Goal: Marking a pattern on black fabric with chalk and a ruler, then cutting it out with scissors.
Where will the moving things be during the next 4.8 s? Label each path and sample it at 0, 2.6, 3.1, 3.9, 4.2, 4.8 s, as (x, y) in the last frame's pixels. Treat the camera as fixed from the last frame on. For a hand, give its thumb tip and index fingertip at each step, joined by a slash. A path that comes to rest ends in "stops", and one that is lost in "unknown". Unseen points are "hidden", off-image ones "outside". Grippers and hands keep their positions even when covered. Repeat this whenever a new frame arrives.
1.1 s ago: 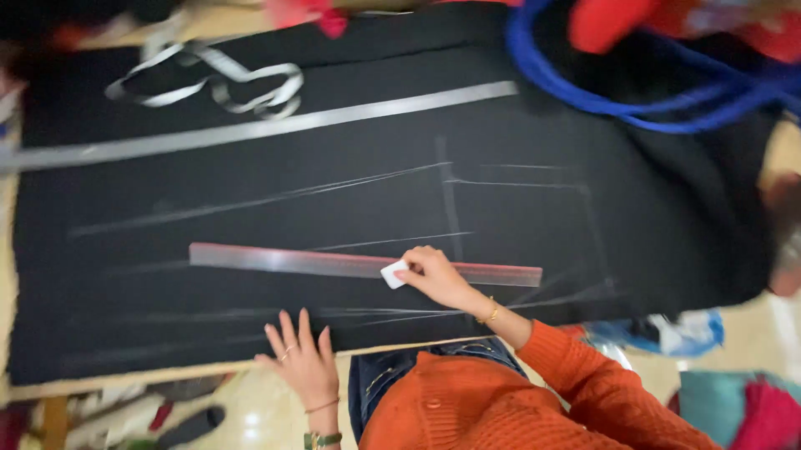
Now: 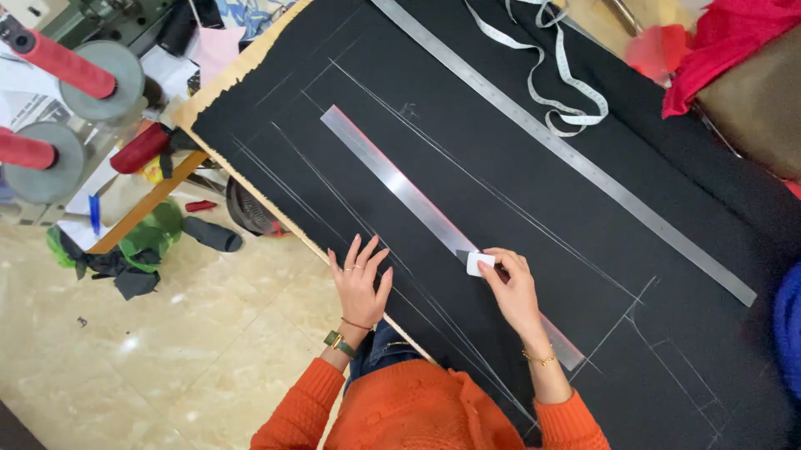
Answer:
white tailor's chalk: (479, 264) (512, 242) stops
right hand: (478, 265)/(484, 270) (679, 403)/(692, 400) outside outside outside unknown

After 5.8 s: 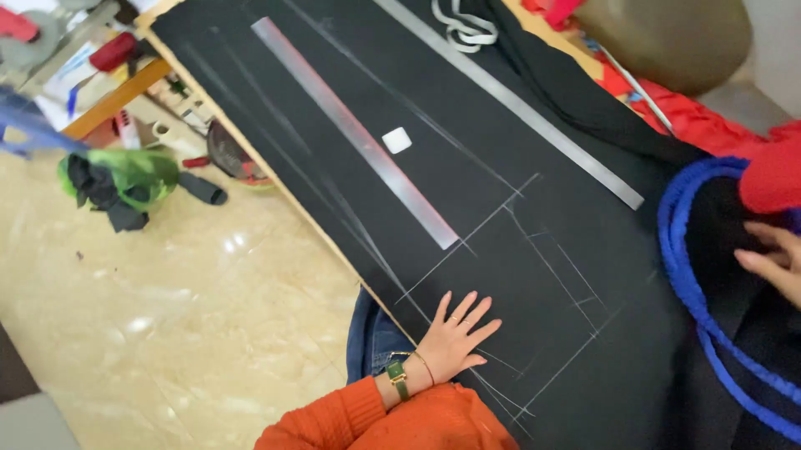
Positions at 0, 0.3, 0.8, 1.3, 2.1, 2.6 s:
left hand: (484, 363)/(501, 322) (474, 376)/(491, 334) (446, 352)/(461, 336) (408, 313)/(419, 300) (406, 315)/(417, 304) (540, 379)/(557, 378)
right hand: (738, 255)/(742, 223) (664, 261)/(667, 234) (555, 286)/(572, 260) (462, 299)/(480, 272) (414, 322)/(423, 301) (501, 402)/(510, 383)

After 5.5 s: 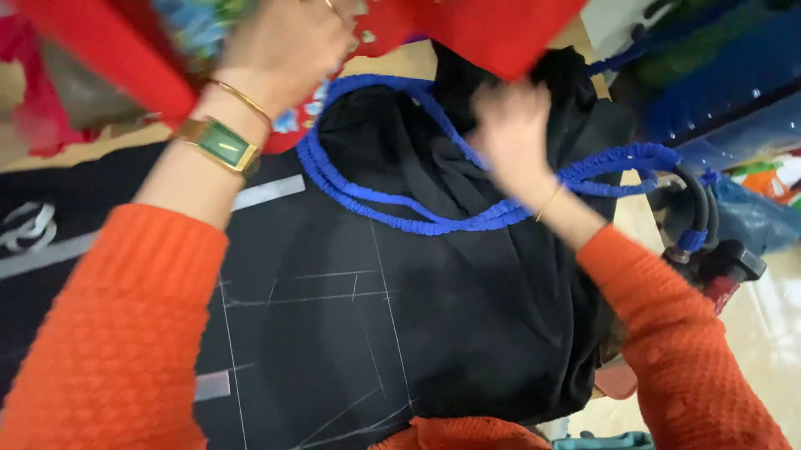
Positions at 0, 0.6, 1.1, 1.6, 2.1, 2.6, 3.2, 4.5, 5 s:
black fabric with chalk lines: (325, 288) (227, 287) (227, 287) (227, 287) (227, 287) (227, 287) (227, 287) (300, 263) (282, 259)
red floral garment: (325, 37) (501, 55) stops
blue looped iron hose: (457, 224) (470, 215) (427, 205) stops
left hand: (334, 46)/(349, 31) (367, 315)/(354, 278) (341, 368)/(316, 336) (252, 424)/(232, 387) (45, 300)/(4, 276) (23, 276)/outside (14, 276)/outside (490, 320)/(496, 282) (473, 315)/(476, 289)
right hand: (474, 146)/(478, 103) (428, 224)/(419, 202) (368, 253)/(361, 221) (224, 284)/(215, 258) (133, 207)/(101, 178) (149, 182)/(124, 161) (443, 308)/(460, 288) (558, 238)/(600, 231) (459, 241)/(490, 222)

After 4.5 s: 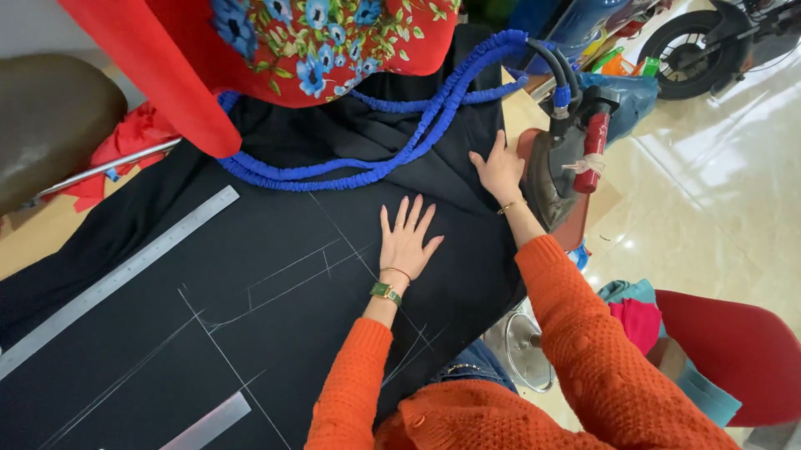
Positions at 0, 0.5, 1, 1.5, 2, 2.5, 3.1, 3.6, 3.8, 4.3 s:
black fabric with chalk lines: (263, 288) (243, 291) (271, 231) (264, 249) (228, 328) (223, 350) (194, 307) stops
left hand: (445, 238)/(435, 206) (431, 245)/(424, 223) (398, 234)/(402, 212) (418, 240)/(412, 216) (470, 293)/(468, 263) (502, 330)/(504, 305) outside outside outside outside
right hand: (471, 154)/(499, 135) (391, 187)/(409, 161) (451, 277)/(458, 249) (486, 309)/(498, 285) (446, 235)/(436, 198) (421, 276)/(415, 250) (313, 410)/(288, 392) (266, 447)/(240, 433) (251, 443)/(224, 429) (179, 401)/(143, 388)

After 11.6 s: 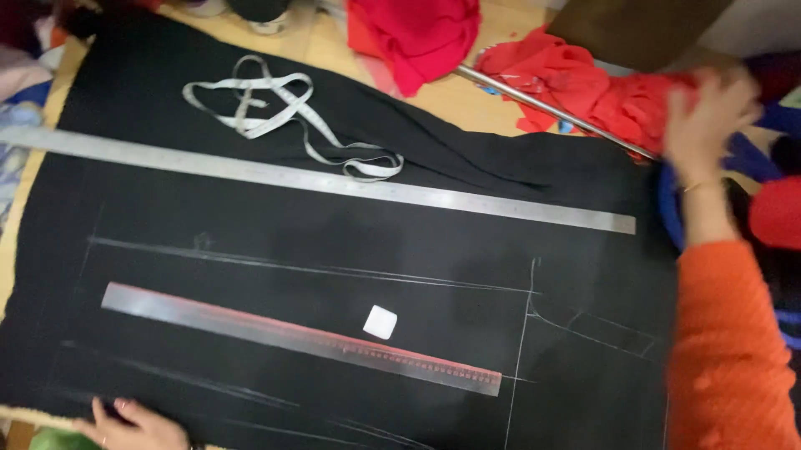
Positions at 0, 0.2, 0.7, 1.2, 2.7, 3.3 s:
blue looped iron hose: (713, 188) (729, 278) stops
right hand: (677, 91)/(699, 74) (485, 174)/(485, 141) (485, 288)/(483, 261) (585, 379)/(601, 353) (557, 379)/(553, 356) outside/(491, 444)

